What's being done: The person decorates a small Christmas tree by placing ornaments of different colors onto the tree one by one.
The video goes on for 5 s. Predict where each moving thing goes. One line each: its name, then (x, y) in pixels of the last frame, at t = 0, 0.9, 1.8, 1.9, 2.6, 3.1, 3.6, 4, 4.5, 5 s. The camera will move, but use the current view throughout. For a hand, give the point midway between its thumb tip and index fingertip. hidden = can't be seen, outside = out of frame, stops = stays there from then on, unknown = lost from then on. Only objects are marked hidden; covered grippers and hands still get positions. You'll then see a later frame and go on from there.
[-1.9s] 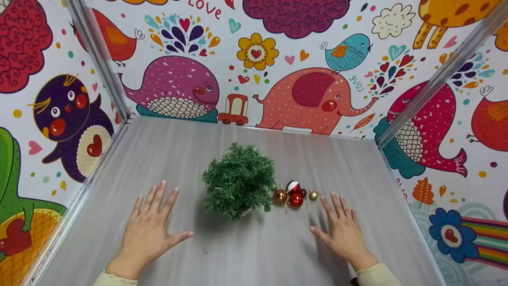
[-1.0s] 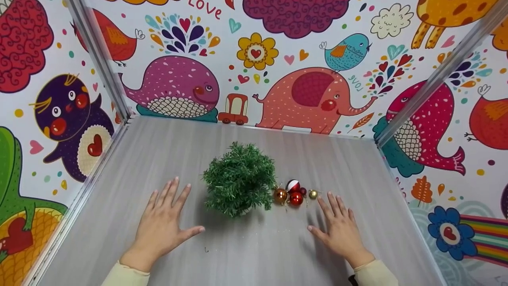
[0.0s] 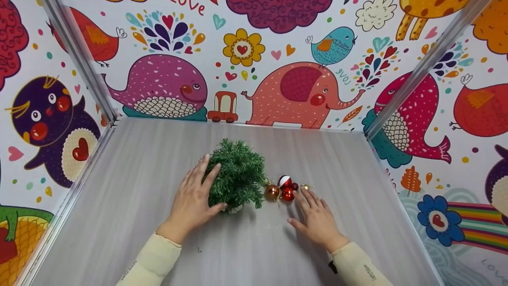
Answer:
large shiny red ball ornament: (287, 195) (288, 195) (291, 195) (292, 195) (291, 196) (278, 200) (274, 202) (270, 204) (264, 207) (261, 210)
right hand: (291, 209) (289, 198) (291, 199) (292, 199) (290, 200) (277, 203) (273, 206) (270, 208) (264, 211) (261, 213)

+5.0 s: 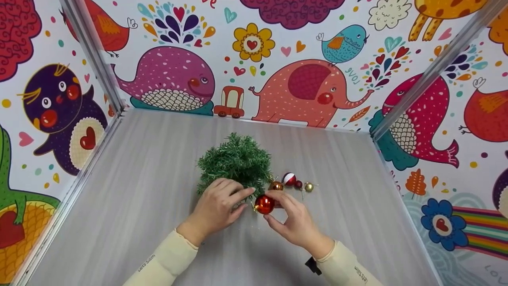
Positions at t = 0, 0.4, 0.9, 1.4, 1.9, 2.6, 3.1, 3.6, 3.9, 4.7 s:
large shiny red ball ornament: (265, 205) (262, 206) (264, 207) (257, 206) (252, 208) (257, 208) (260, 201) (258, 201) (257, 201) (256, 209)
right hand: (265, 208) (265, 208) (263, 210) (257, 210) (255, 206) (258, 204) (262, 197) (260, 194) (260, 193) (260, 199)

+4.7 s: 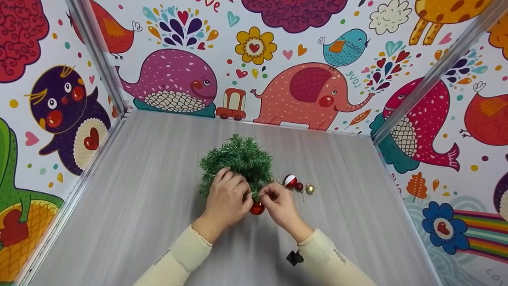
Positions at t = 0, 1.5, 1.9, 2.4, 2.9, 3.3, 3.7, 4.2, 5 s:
large shiny red ball ornament: (257, 207) (243, 206) stops
left hand: (247, 197) (232, 185) (229, 185) (225, 182) (221, 179) (221, 180) (219, 178) (218, 176) (215, 172)
right hand: (261, 200) (267, 200) (278, 198) (291, 200) (310, 195) stops

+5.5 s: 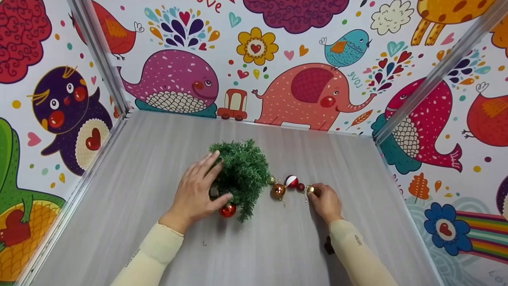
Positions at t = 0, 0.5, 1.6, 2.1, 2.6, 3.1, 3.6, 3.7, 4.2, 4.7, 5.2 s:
small gold ball ornament: (310, 190) (310, 190) (310, 183) (291, 184) (273, 196) (260, 201) (255, 210) (247, 213) (248, 211) (254, 208) (253, 203)
left hand: (227, 181) (226, 186) (224, 186) (227, 187) (240, 196) (253, 203) (250, 200) (250, 200) (250, 199) (249, 196) (246, 189)
right hand: (311, 194) (311, 194) (309, 188) (289, 188) (271, 199) (258, 205) (256, 210) (256, 209) (252, 205) (258, 200) (257, 192)

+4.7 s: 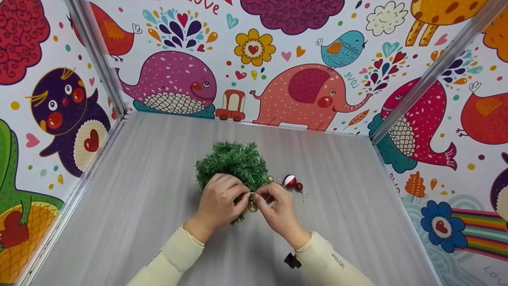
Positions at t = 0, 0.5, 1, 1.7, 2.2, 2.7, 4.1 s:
right hand: (256, 199) (256, 191) (255, 193) (254, 193) (258, 192) (264, 193) (307, 199)

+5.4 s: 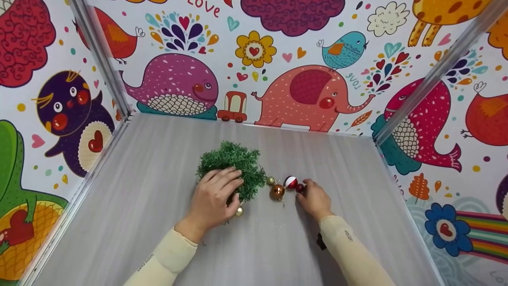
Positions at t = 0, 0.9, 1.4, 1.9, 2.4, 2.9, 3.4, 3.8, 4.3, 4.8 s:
left hand: (239, 190) (235, 189) (232, 189) (232, 190) (232, 190) (227, 187) (223, 186) stops

